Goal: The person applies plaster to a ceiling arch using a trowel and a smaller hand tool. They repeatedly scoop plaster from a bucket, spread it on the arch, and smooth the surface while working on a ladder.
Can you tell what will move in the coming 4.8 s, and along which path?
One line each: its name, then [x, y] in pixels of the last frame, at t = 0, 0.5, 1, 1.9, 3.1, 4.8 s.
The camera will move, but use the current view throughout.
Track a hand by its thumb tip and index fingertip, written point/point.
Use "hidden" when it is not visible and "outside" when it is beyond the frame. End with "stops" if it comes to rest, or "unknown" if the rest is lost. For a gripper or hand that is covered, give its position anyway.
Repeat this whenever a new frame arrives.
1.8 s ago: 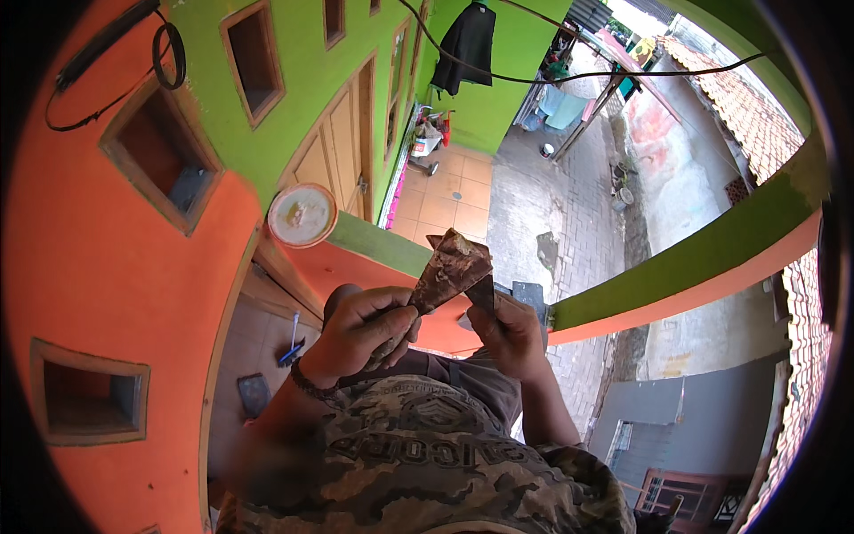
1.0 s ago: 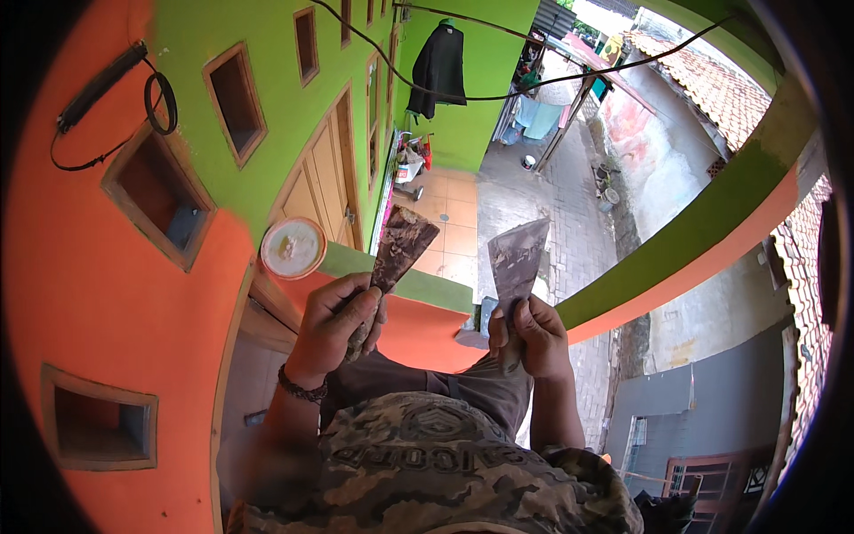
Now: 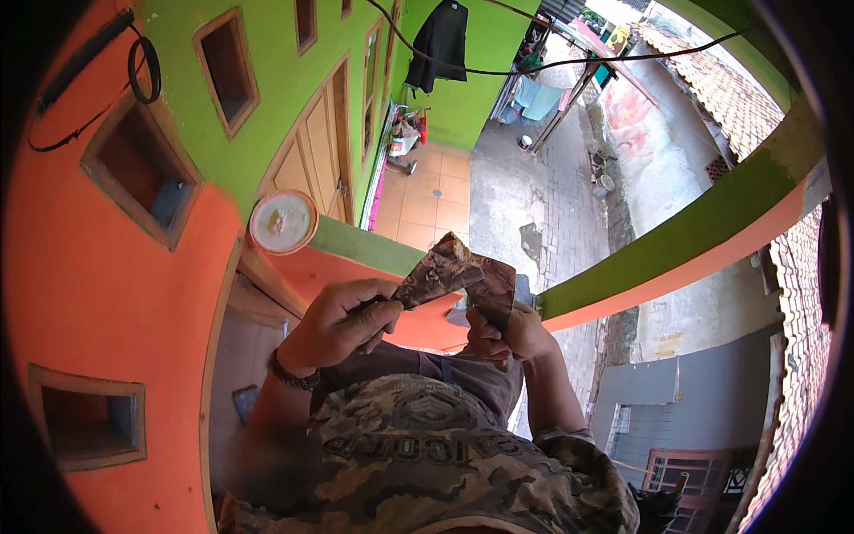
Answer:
narrow putty knife: [422, 283] [392, 248] [390, 256] [316, 259] [335, 279] hidden
wide putty knife: [494, 302] [496, 278] [487, 281] [555, 181] hidden hidden
left hand: [392, 308]/[395, 321] [375, 282]/[382, 272] [361, 283]/[372, 254] [324, 270]/[323, 259] [329, 301]/[326, 296] unknown
right hand: [481, 307]/[498, 331] [513, 282]/[479, 288] [497, 316]/[494, 324] [562, 217]/[545, 190] unknown

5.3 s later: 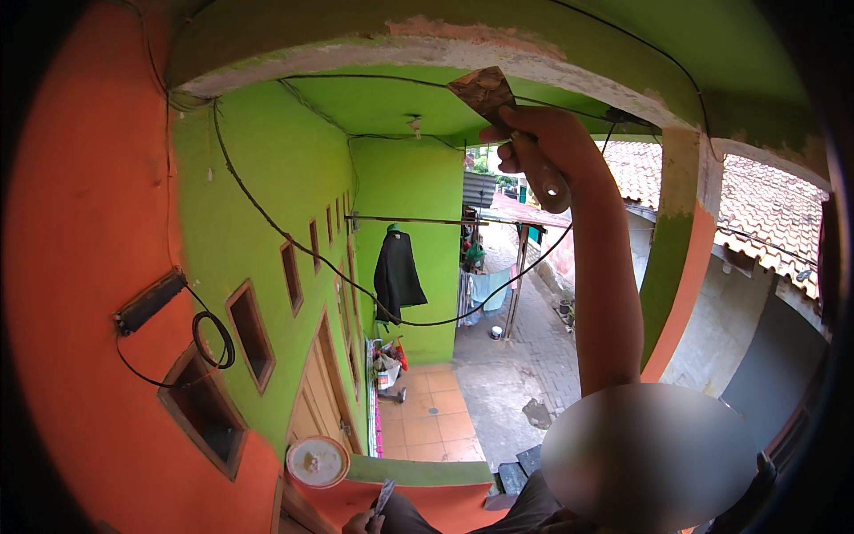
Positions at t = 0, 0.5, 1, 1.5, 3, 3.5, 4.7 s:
wide putty knife: [502, 117] [500, 77] [501, 64] [499, 29] [514, 90] [500, 62] [454, 103]
right hand: [505, 105]/[493, 118] [503, 66]/[485, 67] [510, 52]/[489, 49] outside/[550, 12] [528, 82]/[506, 83] [485, 102]/[503, 73] [452, 140]/[472, 98]

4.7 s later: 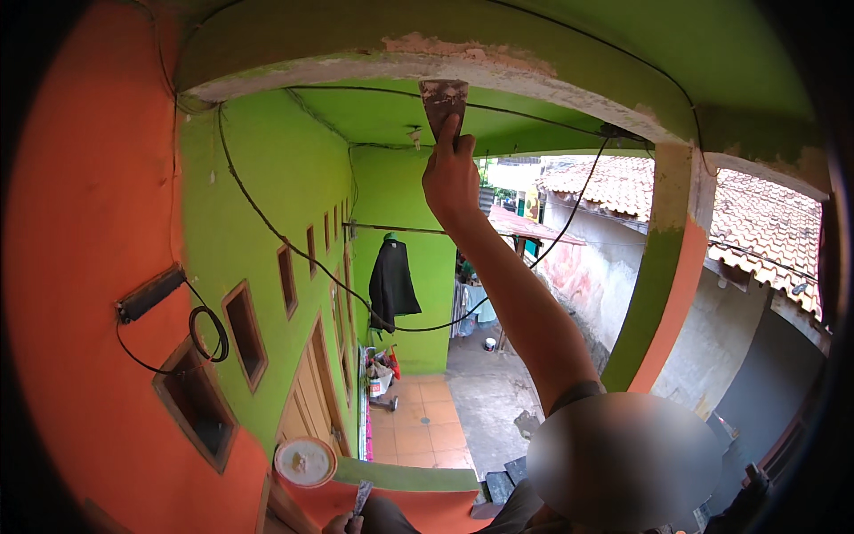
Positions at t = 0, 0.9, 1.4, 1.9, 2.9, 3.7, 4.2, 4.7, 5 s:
narrow putty knife: [359, 502] [390, 502] [377, 506] [370, 502] [360, 502] [369, 503] [369, 502] [360, 507] [362, 507]
wide putty knife: [446, 117] [502, 55] [429, 89] [440, 104] [464, 98] [493, 92] [488, 87] [460, 91] [464, 94]
left hand: [361, 518]/[358, 515] [383, 514]/[381, 510] [372, 518]/[371, 516] [366, 517]/[366, 514] [356, 520]/[355, 519] [367, 517]/[364, 515] [368, 516]/[364, 514] [359, 522]/[356, 520] [361, 520]/[359, 519]
right hand: [443, 153]/[463, 114] [499, 47]/[499, 58] [440, 86]/[442, 88] [421, 151]/[429, 135] [448, 132]/[466, 96] [494, 121]/[488, 86] [481, 109]/[482, 76] [442, 144]/[463, 92] [451, 132]/[461, 101]

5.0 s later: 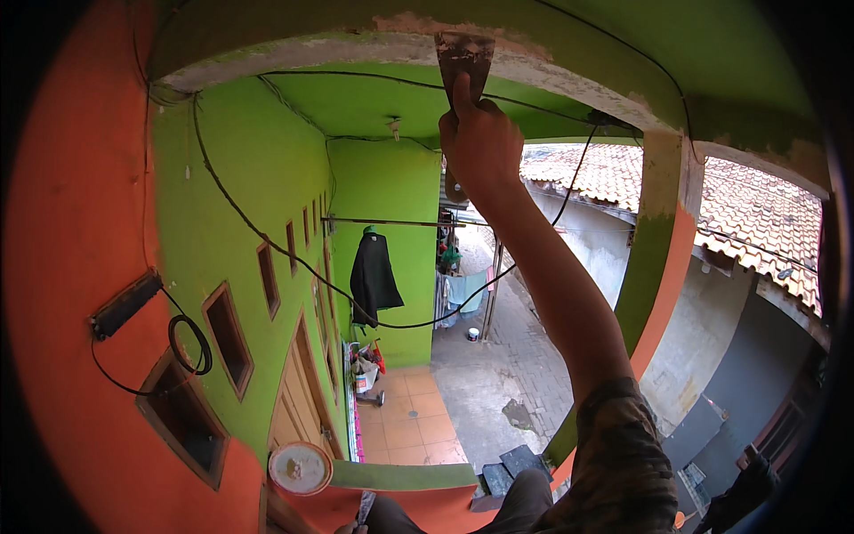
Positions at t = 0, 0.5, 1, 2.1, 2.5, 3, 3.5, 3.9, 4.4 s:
narrow putty knife: [363, 513] [369, 511] [365, 511] [367, 514] [368, 515] [369, 513] [363, 512] [363, 511] [392, 470]
wide putty knife: [464, 77] [495, 73] [474, 73] [488, 67] [488, 107] [520, 51] [486, 23] [465, 29] [487, 147]
right hand: [449, 116]/[460, 84] [491, 106]/[494, 72] [461, 105]/[474, 72] [482, 95]/[490, 78] [501, 113]/[485, 106] [527, 29]/[489, 41] outside outside/[506, 0] outside

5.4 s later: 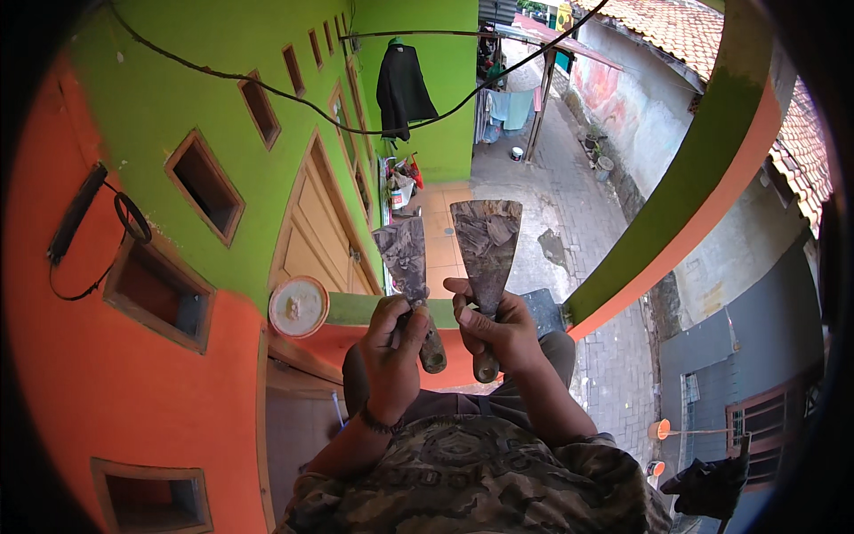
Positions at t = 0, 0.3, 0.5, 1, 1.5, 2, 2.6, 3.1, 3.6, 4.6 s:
narrow putty knife: [411, 283] [450, 281] [469, 260] [505, 284] [513, 277] [522, 274] [531, 274] [538, 269] stops
wide putty knife: [487, 270] [484, 296] [502, 276] [533, 300] [541, 294] [550, 289] [557, 290] [563, 286] stops
left hand: [422, 316]/[423, 304] [452, 308]/[446, 299] [422, 220]/[399, 202] unknown
right hand: [461, 311]/[450, 287] [452, 328]/[449, 315] [470, 302]/[466, 298] [507, 316]/[502, 322] [515, 311]/[510, 311] [521, 309]/[516, 309] [532, 304]/[526, 311] [539, 300]/[532, 308] stops

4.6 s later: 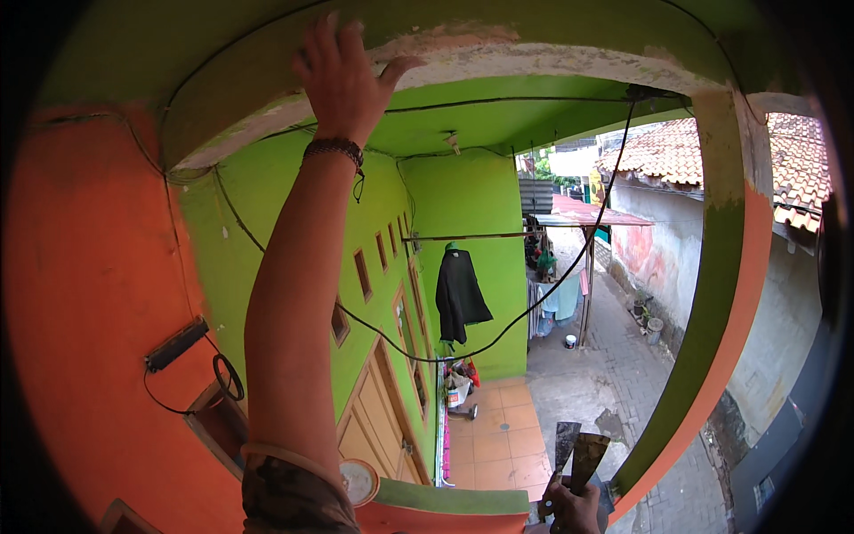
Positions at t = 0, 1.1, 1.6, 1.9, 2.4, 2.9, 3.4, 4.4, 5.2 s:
left hand: [420, 59]/[356, 24] [389, 58]/[324, 12] [405, 45]/outside [396, 34]/outside [420, 52]/outside [429, 47]/outside [381, 12]/[272, 4] [417, 41]/[298, 35] [403, 43]/[295, 30]

